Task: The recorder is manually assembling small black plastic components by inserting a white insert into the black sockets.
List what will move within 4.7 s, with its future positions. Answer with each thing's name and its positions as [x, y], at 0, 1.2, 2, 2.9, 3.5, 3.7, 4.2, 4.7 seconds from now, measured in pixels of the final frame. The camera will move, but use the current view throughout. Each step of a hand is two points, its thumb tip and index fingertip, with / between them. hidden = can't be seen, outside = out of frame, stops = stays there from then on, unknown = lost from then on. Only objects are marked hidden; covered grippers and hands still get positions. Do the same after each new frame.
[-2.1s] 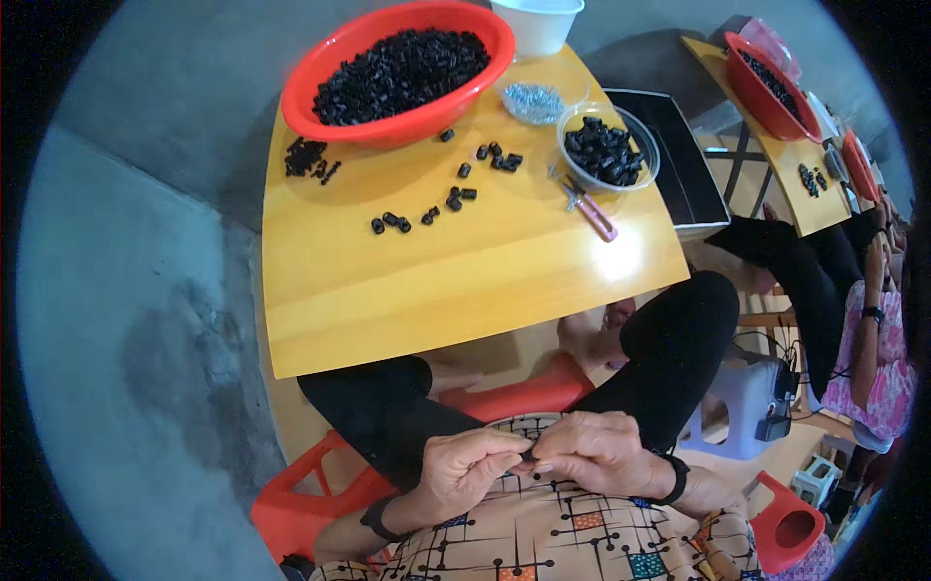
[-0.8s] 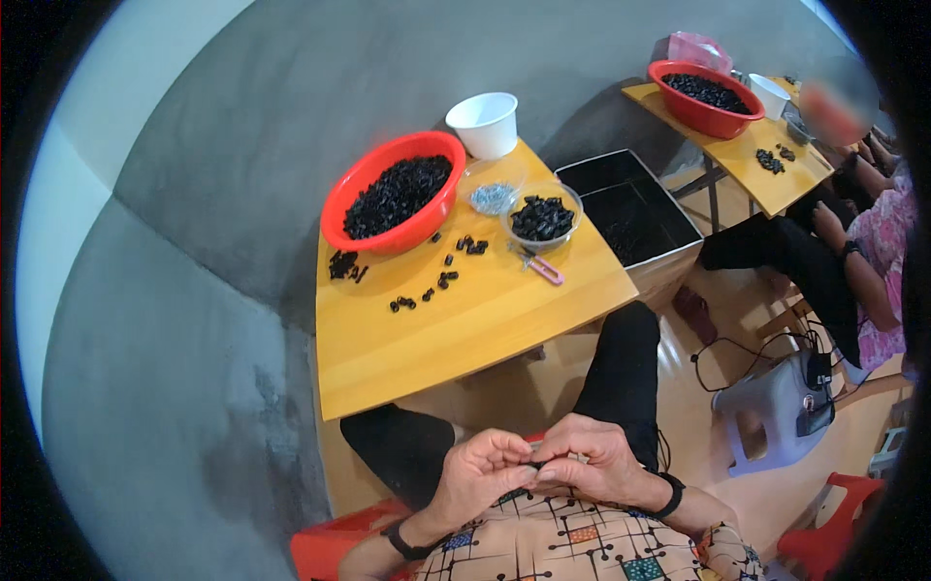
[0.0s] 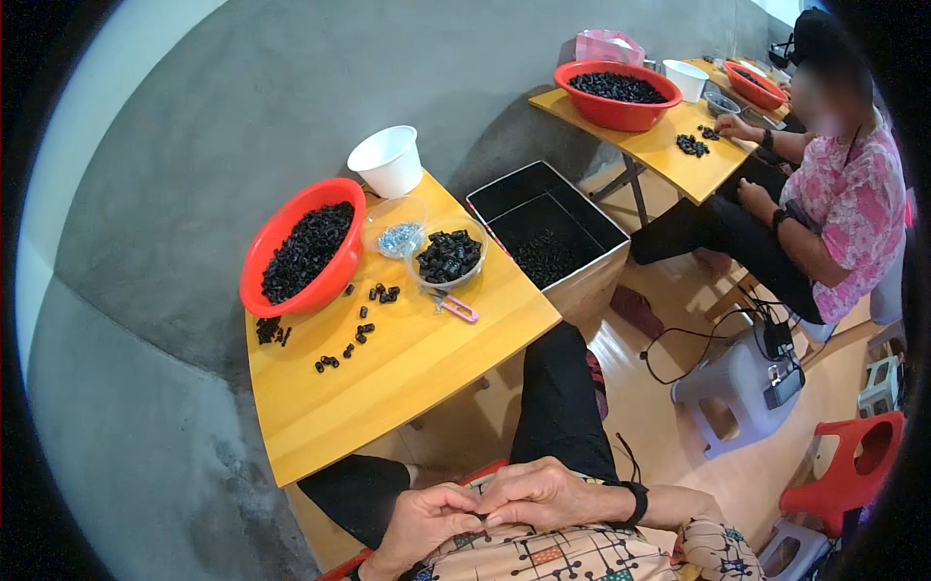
small black plastic socket: [479, 517] hidden [456, 522] [450, 499] [464, 498] [473, 501] [477, 510] [484, 525]
left hand: [478, 521]/[480, 510] [428, 540]/[427, 533] [460, 527]/[455, 514] [453, 507]/[449, 498] [465, 507]/[460, 498] [476, 508]/[467, 498] [476, 518]/[468, 504] [483, 533]/[477, 522]
right hand: [493, 523]/[485, 512] [441, 550]/[436, 537] [463, 526]/[460, 516] [461, 502]/[457, 491] [472, 502]/[470, 490] [483, 504]/[478, 492] [488, 510]/[482, 503] [489, 531]/[490, 514]

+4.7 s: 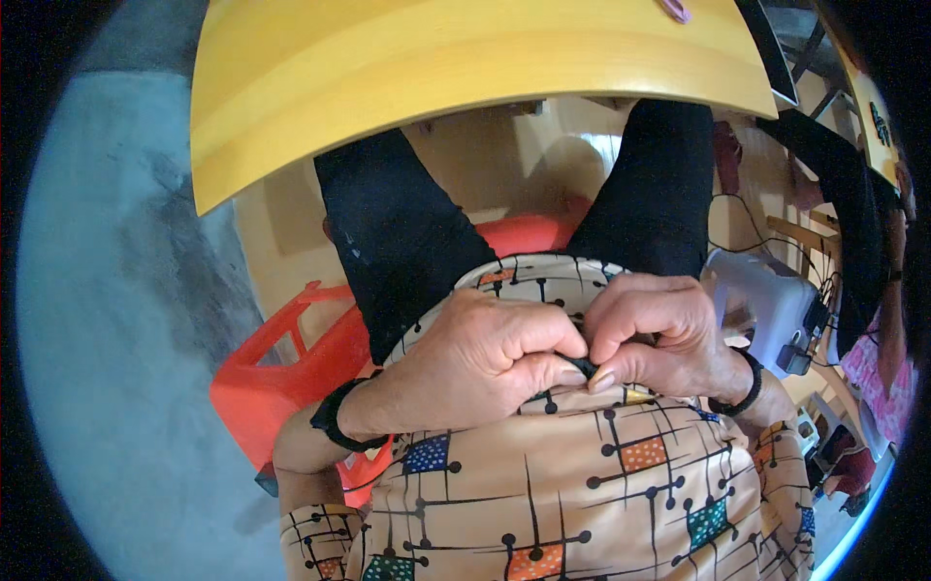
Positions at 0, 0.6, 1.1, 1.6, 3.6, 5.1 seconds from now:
small black plastic socket: [583, 367] [579, 336] [577, 342] [577, 343] outside hidden
left hand: [575, 380]/[573, 357] [570, 349]/[570, 328] [566, 357]/[577, 327] [564, 351]/[575, 328] [372, 396]/[371, 383] [393, 463]/[393, 452]
right hand: [591, 384]/[604, 355] [595, 351]/[596, 324] [596, 357]/[597, 334] [595, 358]/[596, 337] outside [609, 58]/[601, 41]

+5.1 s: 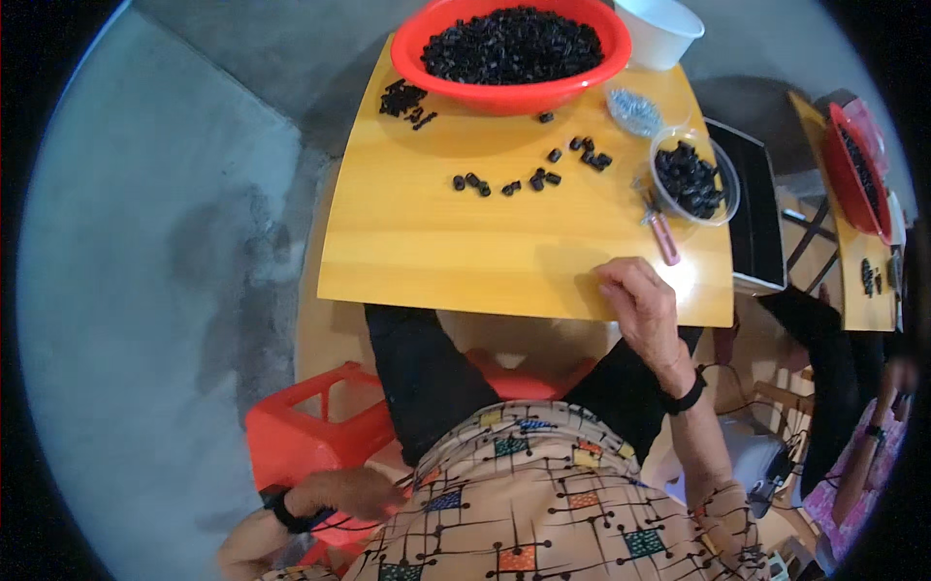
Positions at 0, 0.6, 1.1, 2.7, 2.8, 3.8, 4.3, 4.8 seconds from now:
black electronic box with cables: hidden hidden hidden [408, 489] [407, 490] [424, 493] [423, 491] [424, 515]
left hand: [386, 518]/[388, 511] [397, 543]/[402, 541] [418, 566]/[426, 565] [424, 578]/[436, 575] [424, 572]/[436, 568] [430, 524]/[436, 526] [431, 500]/[438, 498] [434, 526]/[445, 529]
right hand: [616, 287]/[613, 277] [615, 286]/[613, 278] [623, 282]/[620, 274] [670, 256]/[662, 235] [673, 254]/[664, 233] [674, 247]/[668, 230] [678, 254]/[676, 236] [670, 254]/[662, 239]

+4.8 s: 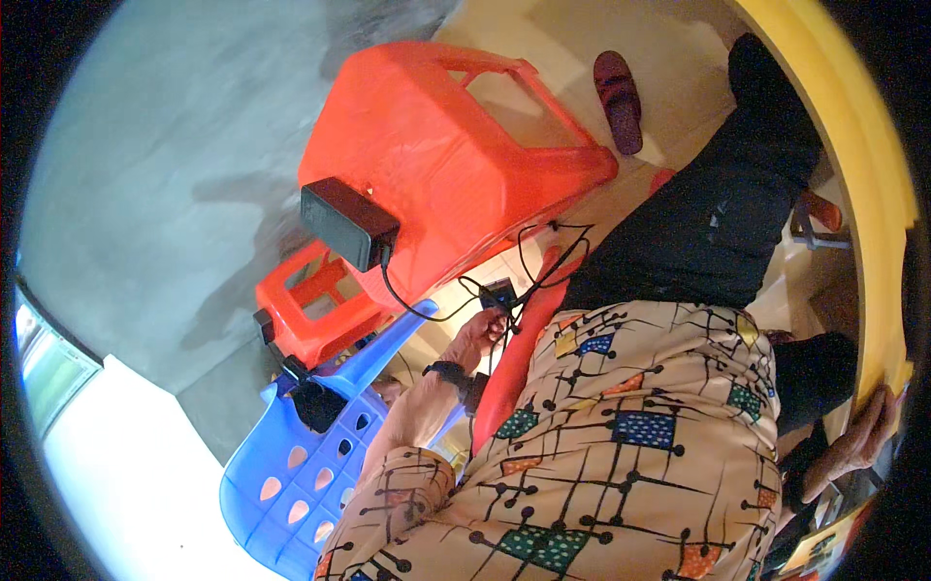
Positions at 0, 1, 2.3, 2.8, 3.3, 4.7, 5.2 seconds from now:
black electronic box with cables: [498, 295] [436, 324] [470, 279] [483, 219] [499, 204] [465, 91] [452, 90]
black rectangular power bank: [348, 222] [348, 222] [348, 222] [348, 222] [348, 222] [337, 145] [282, 169]
left hand: [496, 313]/[504, 323] [446, 372]/[451, 372] [472, 368]/[478, 349] [486, 314]/[498, 299] [500, 294]/[511, 282] [478, 174]/[495, 194] [475, 223]/[473, 193]
right hand: [881, 402]/[888, 386] [889, 392]/[896, 374] [526, 311]/[507, 276] [544, 293]/[517, 253] [469, 129]/[504, 112] [365, 75]/[389, 52] [342, 44]/[364, 34]

